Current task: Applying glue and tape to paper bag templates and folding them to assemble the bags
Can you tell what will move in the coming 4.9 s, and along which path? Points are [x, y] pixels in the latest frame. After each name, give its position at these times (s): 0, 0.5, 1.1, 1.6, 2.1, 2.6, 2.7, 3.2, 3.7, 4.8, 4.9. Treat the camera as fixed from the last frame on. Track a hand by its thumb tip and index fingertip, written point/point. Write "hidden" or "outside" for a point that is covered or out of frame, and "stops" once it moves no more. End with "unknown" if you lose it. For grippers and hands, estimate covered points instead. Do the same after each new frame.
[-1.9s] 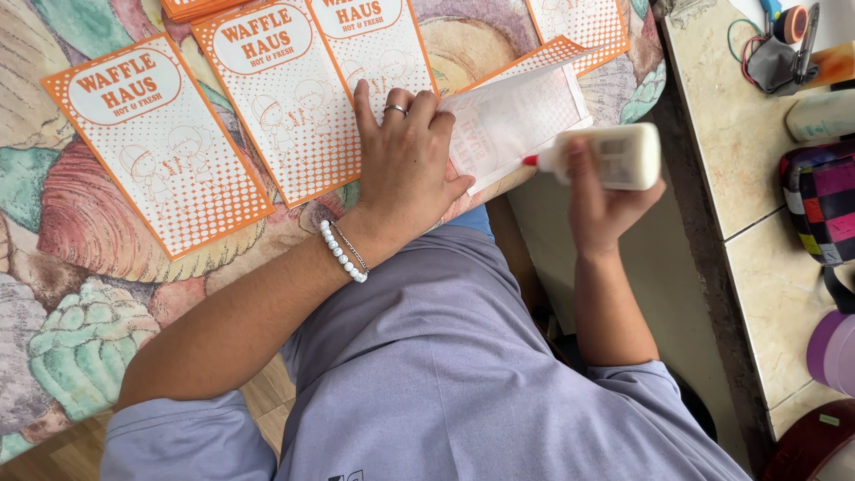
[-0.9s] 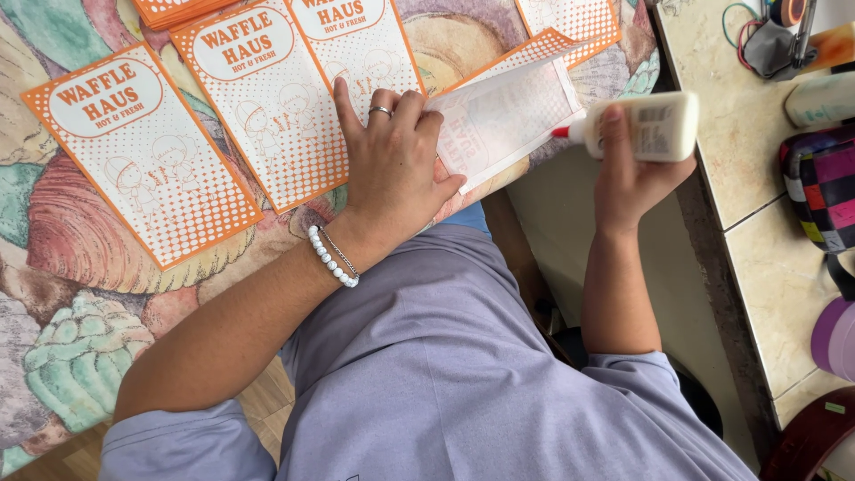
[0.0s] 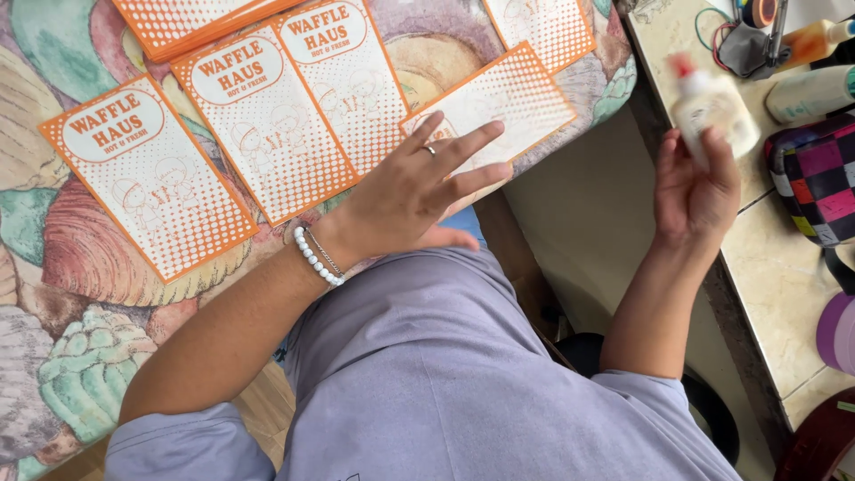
white glue bottle with red tip: [712, 116] [767, 131] [745, 119] [738, 122] stops
orange and white Waffle Haus paper bag: [492, 115] [491, 121] [494, 145] [419, 227] [404, 244] [402, 246] [399, 250] [393, 260] [374, 266] [448, 201] [450, 200]
left hand: [481, 253]/[508, 171] [495, 113]/[495, 37] [468, 126]/[456, 130] [382, 230]/[352, 185] [348, 216]/[339, 207] [353, 217]/[351, 214] [354, 220]/[348, 223] [352, 231]/[344, 231] [329, 232]/[334, 242] [337, 188]/[333, 178] [341, 182]/[339, 175]
right hand: [710, 131]/[719, 113] [735, 125]/[813, 113] [748, 117]/[825, 121] [442, 184]/[552, 78] [444, 190]/[556, 81] [427, 205]/[440, 186] [429, 211]/[438, 200] [472, 213]/[504, 164] [428, 206]/[444, 155] [569, 148]/[716, 42] [575, 148]/[725, 48]

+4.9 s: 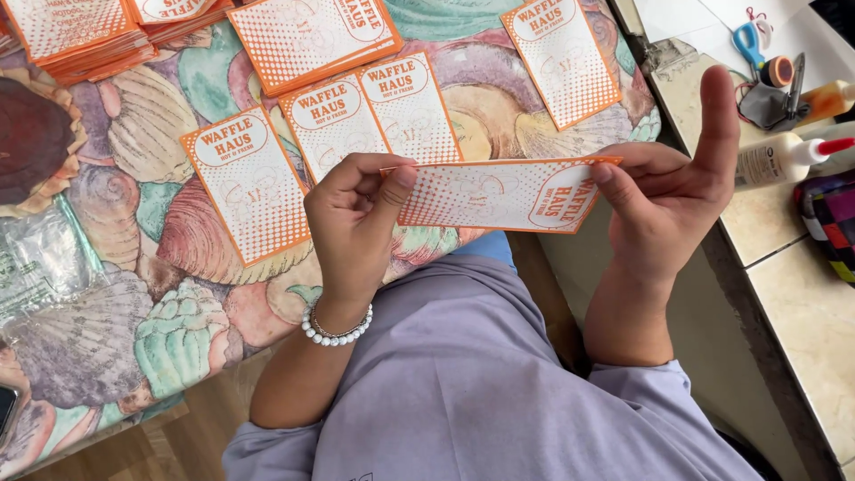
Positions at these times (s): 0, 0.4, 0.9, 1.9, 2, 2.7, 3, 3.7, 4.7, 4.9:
orange and white Waffle Haus paper bag: [492, 195] [508, 194] [511, 196] [501, 214] [502, 213] [517, 209] [516, 210] [521, 208] [588, 59] [571, 59]
left hand: [409, 169]/[406, 167] [421, 172]/[418, 162] [428, 171]/[425, 164] [476, 241]/[470, 187] [474, 240]/[469, 186] [473, 241]/[470, 190] [482, 249]/[487, 198] [492, 266]/[496, 207] [428, 203]/[433, 170] [421, 192]/[434, 168]
right hand: [600, 162]/[724, 84] [612, 150]/[734, 74] [607, 146]/[709, 71] [512, 201]/[518, 150] [518, 198]/[527, 145] [566, 176]/[574, 129] [569, 181]/[580, 133] [574, 178]/[588, 134] [608, 70]/[611, 47] [597, 54]/[623, 36]

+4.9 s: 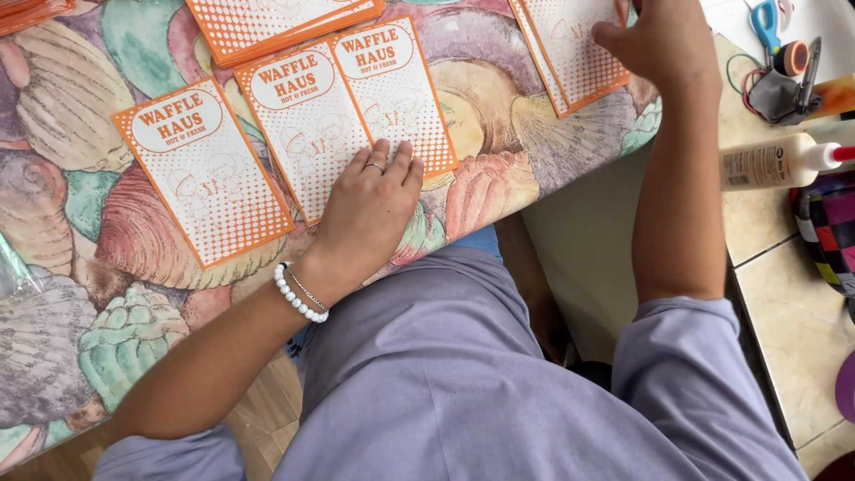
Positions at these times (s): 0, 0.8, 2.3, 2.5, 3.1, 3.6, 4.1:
white glue bottle with red tip: [767, 163] [767, 163] [767, 163] [767, 163] [768, 155] [689, 183] [549, 172]
orange and white Waffle Haus paper bag: [394, 100] [394, 100] [460, 99] [467, 103] [468, 105] [465, 101] [462, 97]
left hand: [405, 189]/[420, 161] [351, 144]/[355, 139] [399, 181]/[406, 145] [398, 181]/[406, 156] [408, 190]/[407, 163] [412, 190]/[401, 152] [416, 197]/[405, 150]
right hand: [604, 33]/[635, 13] [419, 174]/[407, 166] [568, 137]/[602, 91] [636, 158]/[652, 145] [729, 144]/[766, 144] [695, 191]/[748, 176] [525, 172]/[547, 137]

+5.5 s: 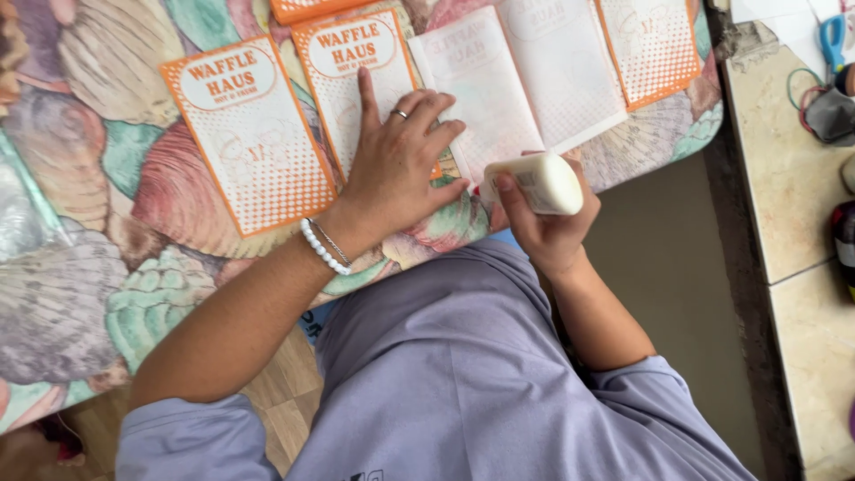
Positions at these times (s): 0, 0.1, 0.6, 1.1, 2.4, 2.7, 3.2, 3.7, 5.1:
white glue bottle with red tip: [534, 183] [548, 177] [539, 183] [541, 185] [602, 167] [628, 152] [780, 197] [778, 212] [520, 199]
orange and white Waffle Haus paper bag: [518, 80] [520, 79] [517, 80] [517, 80] [521, 84] [526, 79] [539, 85] [539, 45] [495, 130]
left hand: [468, 189]/[462, 127] [471, 186]/[464, 129] [471, 187]/[463, 128] [470, 189]/[463, 128] [471, 185]/[465, 130] [473, 187]/[465, 131] [518, 65]/[509, 5] outside [447, 196]/[445, 141]
right hand: [505, 178]/[531, 158] [521, 170]/[544, 153] [507, 177]/[532, 163] [508, 179]/[535, 164] [577, 151]/[610, 154] [606, 144]/[643, 158] [790, 184]/[771, 182] [794, 199]/[764, 201] [490, 191]/[515, 176]

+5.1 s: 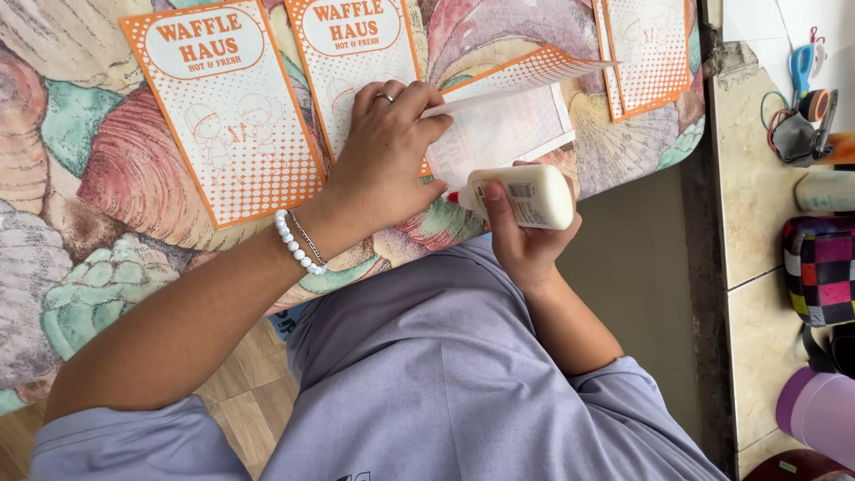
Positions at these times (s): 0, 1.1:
white glue bottle with red tip: [521, 196] [606, 162]
right hand: [492, 186]/[518, 173] [581, 153]/[630, 171]

